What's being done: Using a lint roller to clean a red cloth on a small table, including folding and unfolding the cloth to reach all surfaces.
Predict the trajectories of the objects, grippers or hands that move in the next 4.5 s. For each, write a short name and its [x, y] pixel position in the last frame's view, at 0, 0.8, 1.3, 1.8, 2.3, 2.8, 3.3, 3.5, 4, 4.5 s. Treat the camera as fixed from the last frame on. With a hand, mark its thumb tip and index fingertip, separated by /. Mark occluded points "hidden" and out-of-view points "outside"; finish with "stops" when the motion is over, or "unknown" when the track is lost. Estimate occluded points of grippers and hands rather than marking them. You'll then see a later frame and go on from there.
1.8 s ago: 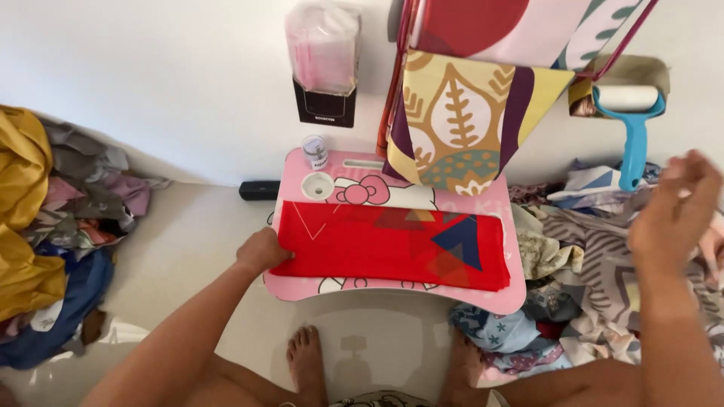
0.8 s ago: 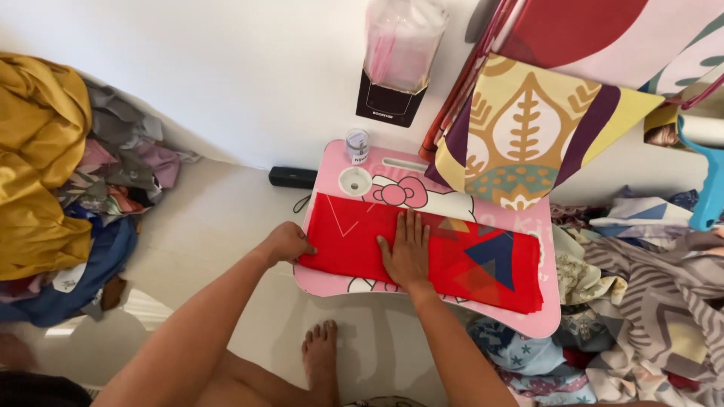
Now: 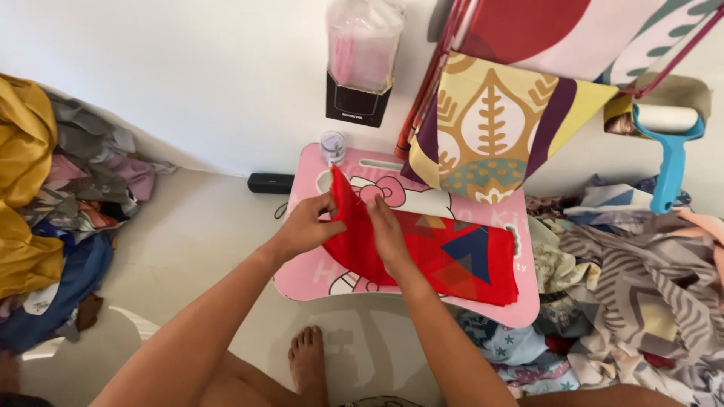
red cloth with triangle pattern: [416, 249] [458, 259] [463, 262] [466, 261] [467, 251] [452, 260] [455, 260] [457, 262] [459, 259] [461, 256]
left hand: [348, 225]/[334, 223] [460, 246]/[457, 237] [424, 291]/[424, 249] [429, 242]/[437, 209] [430, 224]/[435, 212] [422, 223]/[421, 213] [421, 224]/[422, 206] [424, 225]/[423, 206] [433, 227]/[431, 205] [423, 289]/[435, 260]
right hand: [371, 199]/[377, 195] [469, 203]/[455, 208] [502, 244]/[497, 239] [504, 259]/[503, 219] [512, 255]/[510, 217] [496, 277]/[500, 243] [501, 280]/[504, 245] [503, 281]/[505, 245] [499, 277]/[507, 243] [500, 272]/[513, 237]

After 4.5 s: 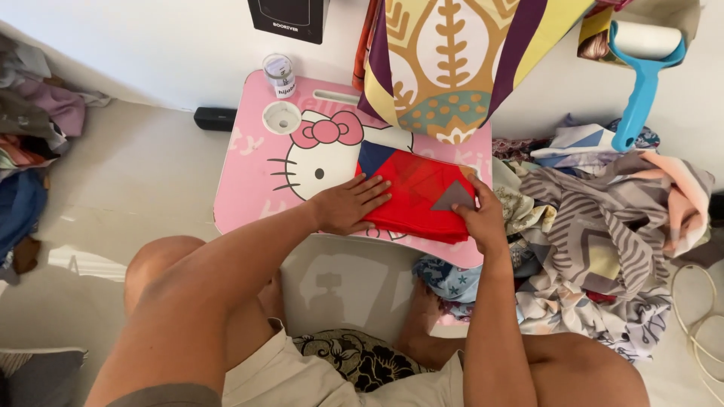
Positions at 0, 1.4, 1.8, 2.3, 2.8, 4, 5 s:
red cloth with triangle pattern: [414, 192] [408, 195] [412, 198] [407, 195] [409, 195] [389, 185] [386, 186]
blue lint roller: [646, 69] [646, 69] [646, 69] [646, 69] [646, 69] [646, 69] [501, 138]
left hand: [374, 226]/[389, 197] [364, 229]/[372, 202] [377, 206]/[379, 171] [377, 197]/[373, 167] [380, 197]/[374, 167] [369, 198]/[358, 165] [328, 223]/[337, 211]
right hand: [452, 208]/[468, 172] [445, 213]/[455, 188] [363, 172]/[371, 150] [393, 184]/[404, 163] [463, 186]/[485, 172] [554, 148]/[557, 137] [523, 165]/[531, 142]

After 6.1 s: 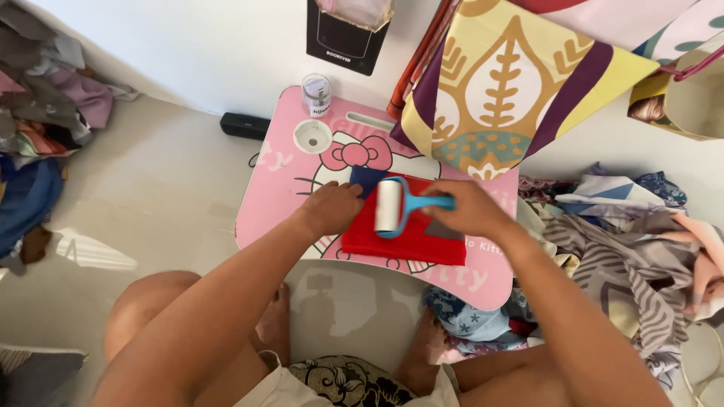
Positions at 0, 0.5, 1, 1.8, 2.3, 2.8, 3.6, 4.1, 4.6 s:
blue lint roller: [409, 205] [474, 210] [409, 190] [397, 235] [471, 231] [419, 192] [418, 233] [479, 239] [478, 240]
left hand: [344, 212]/[355, 207] [347, 216]/[359, 203] [348, 222]/[360, 189] [350, 245]/[357, 197] [358, 231]/[360, 192] [346, 230]/[359, 187] [349, 242]/[357, 196] stops
right hand: [424, 211]/[421, 195] [491, 215]/[488, 206] [424, 197]/[423, 183] [413, 245]/[410, 230] [489, 230]/[487, 223] [435, 201]/[434, 189] [435, 241]/[432, 229] [496, 243]/[493, 235] [497, 242]/[492, 234]

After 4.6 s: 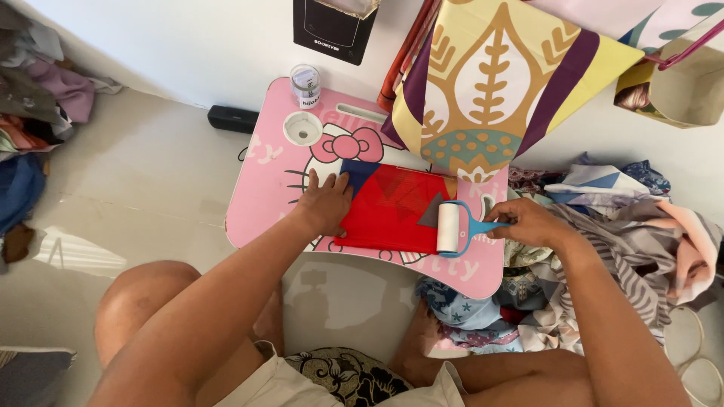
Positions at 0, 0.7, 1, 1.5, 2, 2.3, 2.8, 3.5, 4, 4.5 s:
blue lint roller: [469, 228] [469, 227] [463, 219] [398, 185] [459, 201] [396, 221] [477, 228] [459, 220] [392, 181] [468, 193]
right hand: [488, 230]/[484, 223] [488, 232]/[484, 225] [483, 221]/[480, 215] [413, 191]/[411, 177] [476, 210]/[473, 198] [410, 229]/[408, 218] [496, 233]/[491, 226] [477, 228]/[477, 218] [406, 189]/[404, 178] [487, 197]/[483, 188]

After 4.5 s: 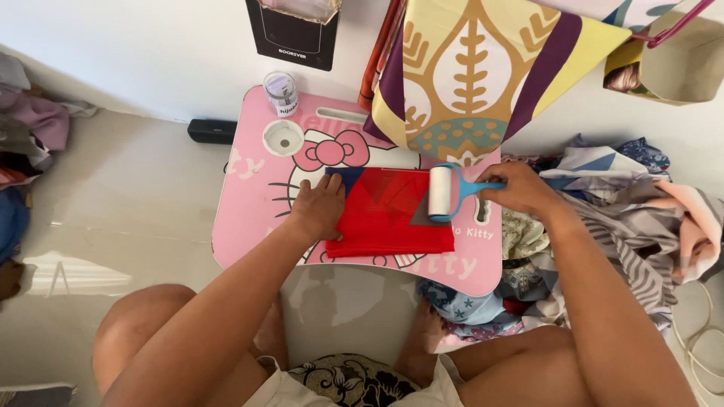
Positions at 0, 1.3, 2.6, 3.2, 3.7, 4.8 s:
red cloth with triangle pattern: [389, 211] [381, 212] [371, 214] [383, 245] [393, 217] [353, 214]
blue lint roller: [460, 190] outside [681, 105] stops
left hand: [338, 236]/[338, 192] [346, 245]/[329, 201] [367, 279]/[379, 250] [352, 213]/[354, 220] [343, 220]/[338, 190] [363, 267]/[378, 228]
right hand: [480, 192]/[476, 182] [711, 128]/[711, 123] [427, 277]/[414, 221] [443, 245]/[439, 226] [443, 210]/[458, 187] [698, 142]/outside

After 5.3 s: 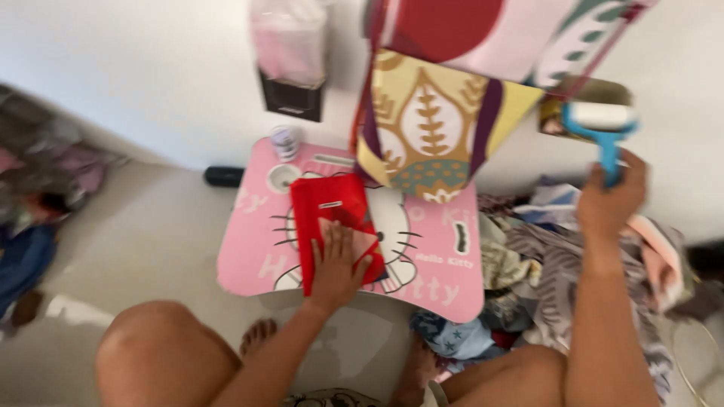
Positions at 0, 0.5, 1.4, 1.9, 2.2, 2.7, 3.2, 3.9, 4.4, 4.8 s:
blue lint roller: [605, 136] [533, 182] [305, 204] [331, 269] [319, 218] [354, 261] [342, 186] [300, 229] [308, 253] [313, 230]
left hand: [369, 259]/[349, 229] [312, 290]/[306, 298] [330, 289]/[335, 299] [344, 284]/[354, 301] [343, 284]/[350, 301] [365, 277]/[378, 297] [368, 281]/[375, 304] [315, 287]/[326, 297] [331, 284]/[339, 297] [335, 286]/[344, 296]
right hand: [601, 166]/[618, 150] [547, 221]/[557, 190] [313, 217]/[311, 202] [348, 281]/[348, 259] [328, 231]/[329, 216] [366, 276]/[369, 256] [351, 197]/[351, 183] [307, 245]/[307, 229] [319, 276]/[321, 253] [318, 247]/[320, 231]

